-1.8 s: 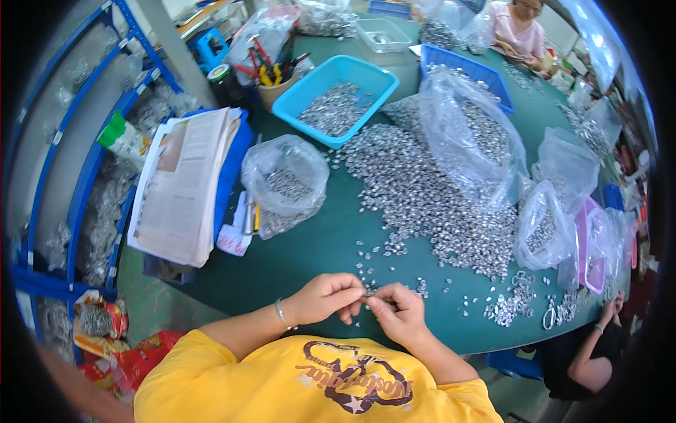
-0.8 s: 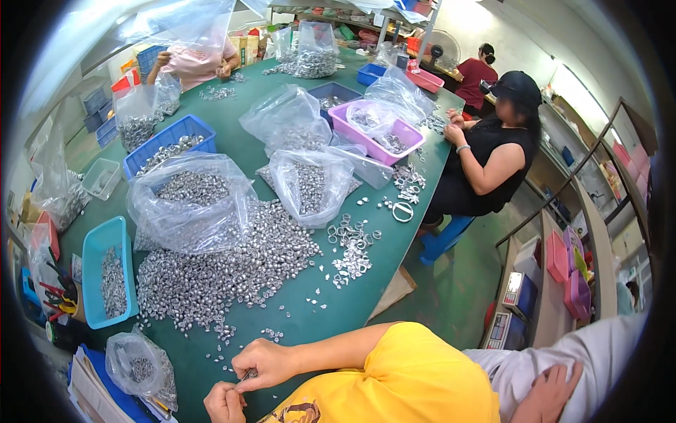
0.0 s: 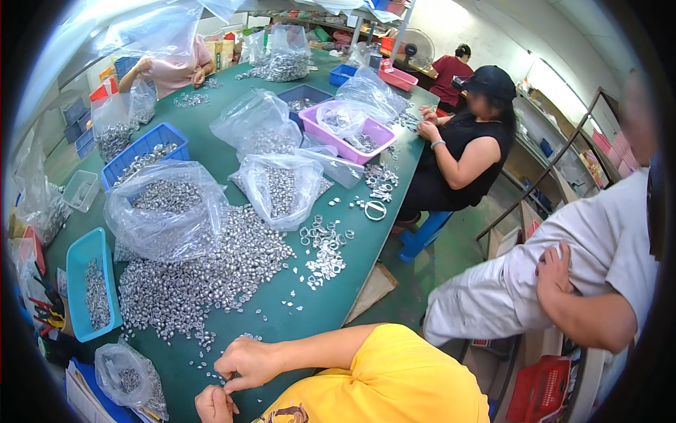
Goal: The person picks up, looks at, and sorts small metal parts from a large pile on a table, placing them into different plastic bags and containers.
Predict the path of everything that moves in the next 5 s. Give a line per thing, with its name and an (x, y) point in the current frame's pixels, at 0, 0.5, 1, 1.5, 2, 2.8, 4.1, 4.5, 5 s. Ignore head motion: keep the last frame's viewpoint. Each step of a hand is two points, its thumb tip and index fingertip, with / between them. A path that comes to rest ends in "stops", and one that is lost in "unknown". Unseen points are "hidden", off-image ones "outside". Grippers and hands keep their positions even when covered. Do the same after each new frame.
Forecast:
small silver metal parts: (224, 384) (225, 383) (234, 380) (229, 373) (248, 365) (254, 352) hidden hidden hidden
left hand: (218, 388)/(229, 399) (216, 382)/(229, 392) (230, 383)/(230, 378) (232, 371)/(227, 368) (253, 370)/(240, 362) outside (248, 379)/(248, 374) stops
right hand: (232, 390)/(238, 375) (226, 376)/(240, 367) (227, 329)/(239, 322) (237, 314)/(245, 314) (240, 361)/(234, 359) (242, 356)/(238, 353) (283, 346)/(281, 342) stops

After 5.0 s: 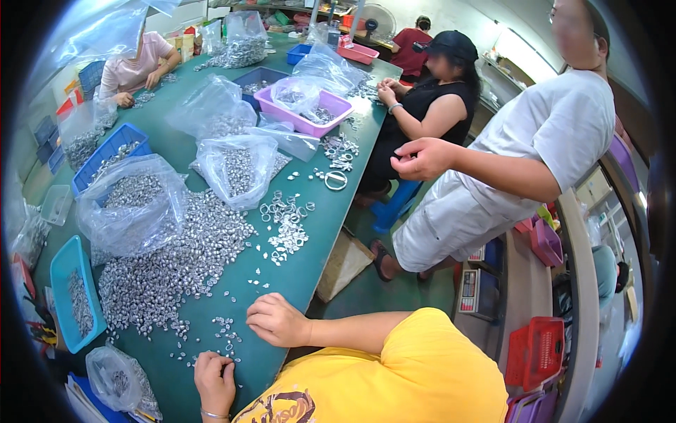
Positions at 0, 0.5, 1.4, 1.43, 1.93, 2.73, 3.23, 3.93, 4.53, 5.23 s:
left hand: (231, 366)/(228, 364) (231, 367)/(228, 365) (224, 361)/(222, 355) (225, 359)/(222, 352) (216, 345)/(215, 337) (200, 374)/(195, 370) (231, 422)/outside (242, 418)/(225, 402) (242, 417)/(223, 400) unknown
right hand: (256, 328)/(253, 324) (257, 328)/(254, 324) (257, 326)/(252, 320) (256, 327)/(251, 320) (248, 327)/(244, 324) (267, 311)/(260, 305) (263, 306)/(258, 298) (261, 295)/(255, 292) (255, 303)/(252, 296) (260, 302)/(258, 292)

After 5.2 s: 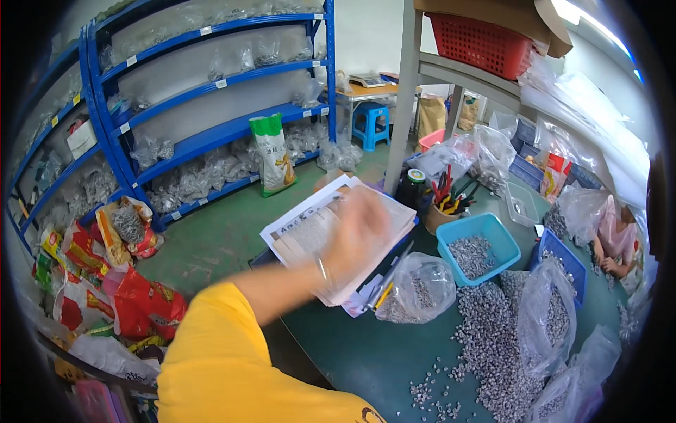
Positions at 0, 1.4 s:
left hand: (377, 224)/(371, 201) (250, 113)/(242, 102)

